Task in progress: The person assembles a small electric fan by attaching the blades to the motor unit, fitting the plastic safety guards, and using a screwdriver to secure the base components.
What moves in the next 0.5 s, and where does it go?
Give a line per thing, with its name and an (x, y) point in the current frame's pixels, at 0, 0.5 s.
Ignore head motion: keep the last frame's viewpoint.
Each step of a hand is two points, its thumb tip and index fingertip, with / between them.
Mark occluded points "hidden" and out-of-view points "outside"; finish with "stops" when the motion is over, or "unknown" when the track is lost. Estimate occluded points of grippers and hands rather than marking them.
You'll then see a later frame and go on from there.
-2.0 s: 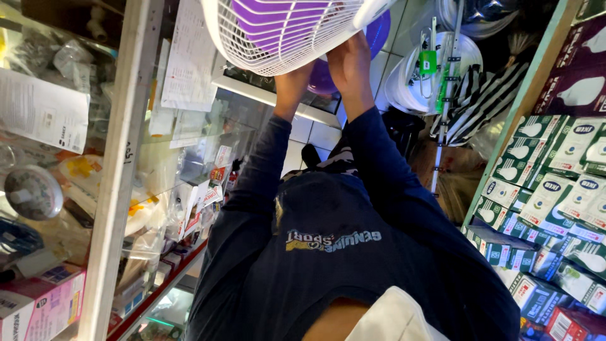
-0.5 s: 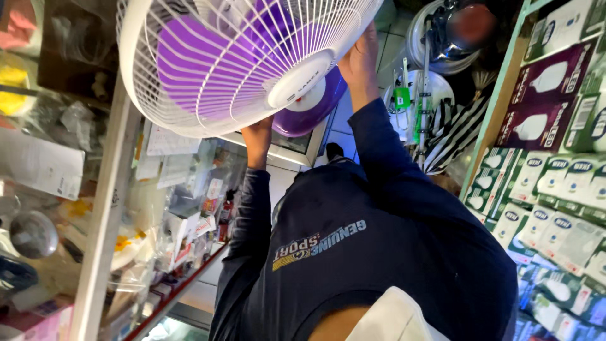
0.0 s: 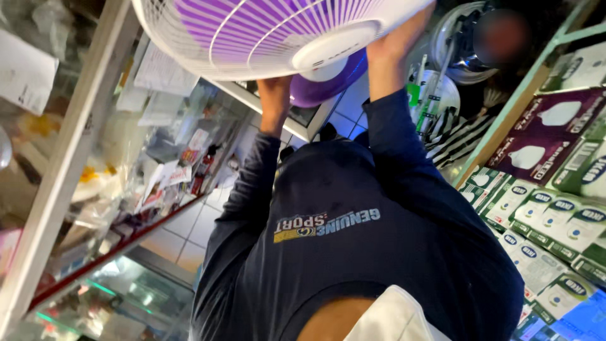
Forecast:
left hand: (291, 67)/(284, 57) (208, 72)/(207, 53)

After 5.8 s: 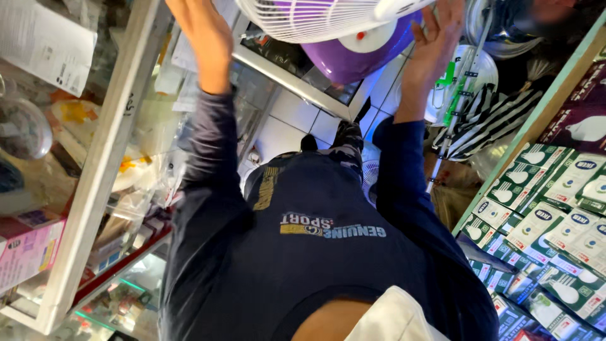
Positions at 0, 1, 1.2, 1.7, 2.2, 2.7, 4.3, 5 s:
purple and white desk fan: (341, 21) outside outside outside (324, 39) (357, 26) outside outside
left hand: (211, 3)/outside (330, 48)/(317, 23) (329, 47)/(318, 22) (318, 73)/(310, 61) (318, 81)/(310, 74) (296, 44)/(297, 32) outside outside
right hand: (451, 29)/(456, 1) (354, 66)/(375, 39) (357, 67)/(379, 39) outside outside (446, 56)/(450, 50) outside outside

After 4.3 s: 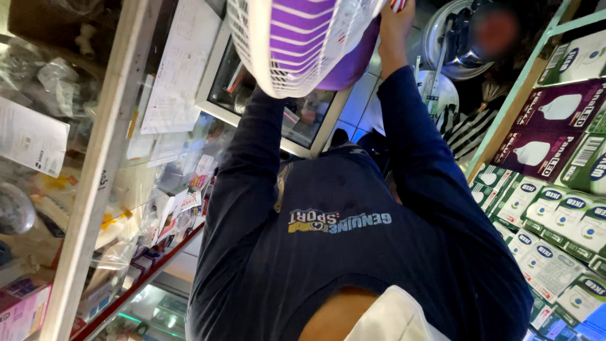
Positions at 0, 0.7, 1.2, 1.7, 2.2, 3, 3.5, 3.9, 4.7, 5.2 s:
purple and white desk fan: (305, 40) (322, 46) (348, 53) (350, 58) (323, 49) (295, 50) (293, 34) (330, 40) (288, 28) (334, 37)
red and white striped screwdriver: (399, 5) (416, 30) (411, 93) (402, 98) (378, 76) (352, 105) (378, 73) (410, 38) (400, 74) (399, 77)
left hand: (307, 29)/(299, 19) (304, 2)/outside (320, 10)/outside (341, 74)/(329, 25) (299, 27)/(325, 22) (301, 42)/(315, 43) (311, 56)/(313, 45) (334, 45)/(312, 10) (304, 22)/outside outside
right hand: (387, 0)/outside (394, 38)/(403, 33) (400, 93)/(405, 86) (390, 91)/(393, 89) (381, 65)/(377, 54) (341, 122)/(361, 95) (379, 93)/(394, 71) (393, 37)/(403, 33) (379, 80)/(387, 78) (412, 64)/(417, 55)

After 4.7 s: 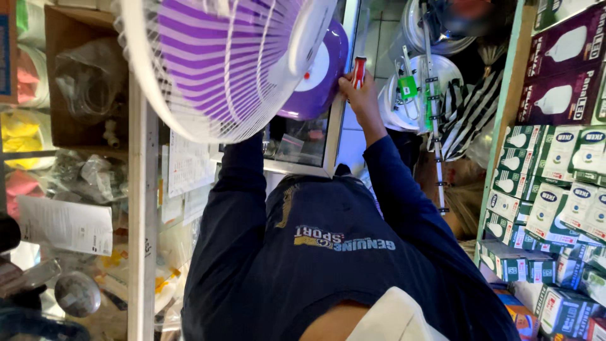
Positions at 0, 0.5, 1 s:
purple and white desk fan: (246, 64) (290, 58) (301, 56)
left hand: (257, 54)/(237, 38) (248, 34)/(231, 21) (243, 39)/(231, 29)
right hand: (341, 81)/(349, 77) (366, 57)/(369, 47) (344, 75)/(355, 59)

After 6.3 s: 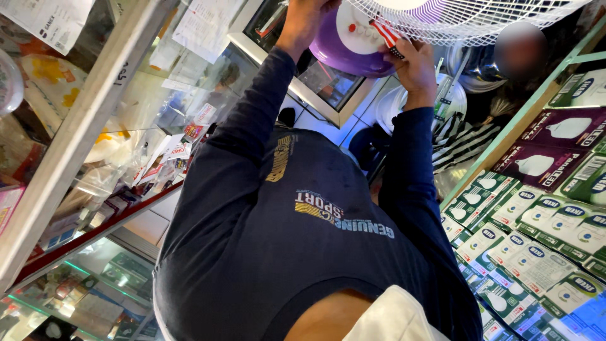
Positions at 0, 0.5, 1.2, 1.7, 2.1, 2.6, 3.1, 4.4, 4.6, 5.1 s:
purple and white desk fan: hidden (413, 23) (419, 20) (425, 20) (422, 19) (429, 21) (430, 18) (425, 23) (424, 21) (420, 30)
red and white striped screwdriver: (383, 33) (386, 38) (389, 38) (394, 40) (392, 41) (397, 42) (397, 50) (396, 59) (399, 60) (399, 64)
right hand: (404, 40)/(397, 31) (407, 42)/(400, 41) (411, 46)/(404, 49) (408, 49)/(406, 47) (409, 47)/(407, 42) (414, 47)/(413, 43) (415, 52)/(404, 53) (409, 62)/(403, 62) (416, 60)/(406, 58) (414, 61)/(403, 65)

